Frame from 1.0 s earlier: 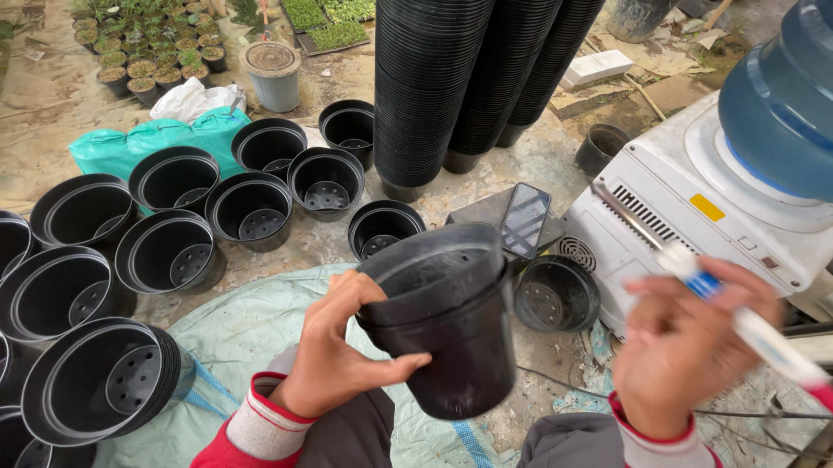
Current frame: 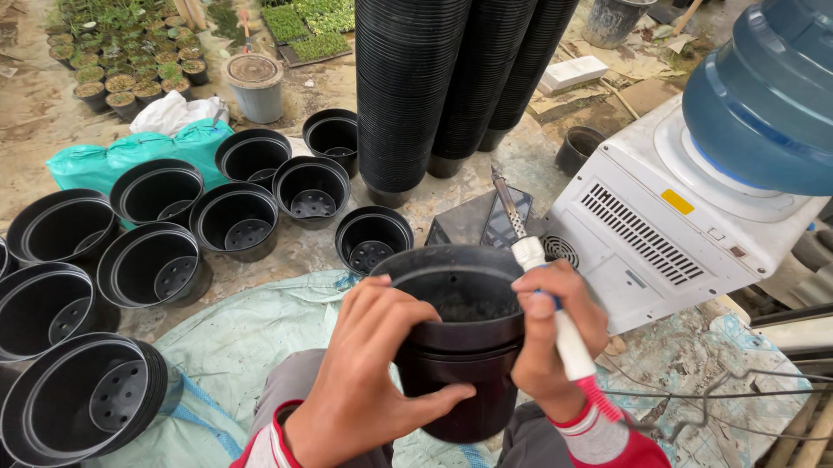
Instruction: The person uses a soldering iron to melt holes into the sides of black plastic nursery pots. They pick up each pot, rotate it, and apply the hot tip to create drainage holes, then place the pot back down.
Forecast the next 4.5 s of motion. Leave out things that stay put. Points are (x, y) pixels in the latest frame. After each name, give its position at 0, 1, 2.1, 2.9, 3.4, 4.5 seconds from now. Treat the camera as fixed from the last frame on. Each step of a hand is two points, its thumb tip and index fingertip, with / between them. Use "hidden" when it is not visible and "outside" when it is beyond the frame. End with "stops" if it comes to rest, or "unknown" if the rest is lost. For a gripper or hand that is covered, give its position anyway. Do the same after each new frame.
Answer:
nested pair of black plastic pots: (456, 341) (416, 299) (415, 303) (406, 317) (399, 321) (246, 266)
white and blue soldering iron: (547, 294) (614, 374) (607, 375) (603, 368) (595, 366) hidden
left hand: (461, 389)/(433, 319) (397, 338)/(358, 310) (402, 345)/(362, 322) (397, 357)/(353, 336) (397, 361)/(351, 341) (214, 319)/(192, 315)
right hand: (542, 291)/(528, 283) (615, 355)/(615, 351) (594, 359)/(596, 351) (584, 339)/(580, 350) (577, 343)/(575, 356) unknown

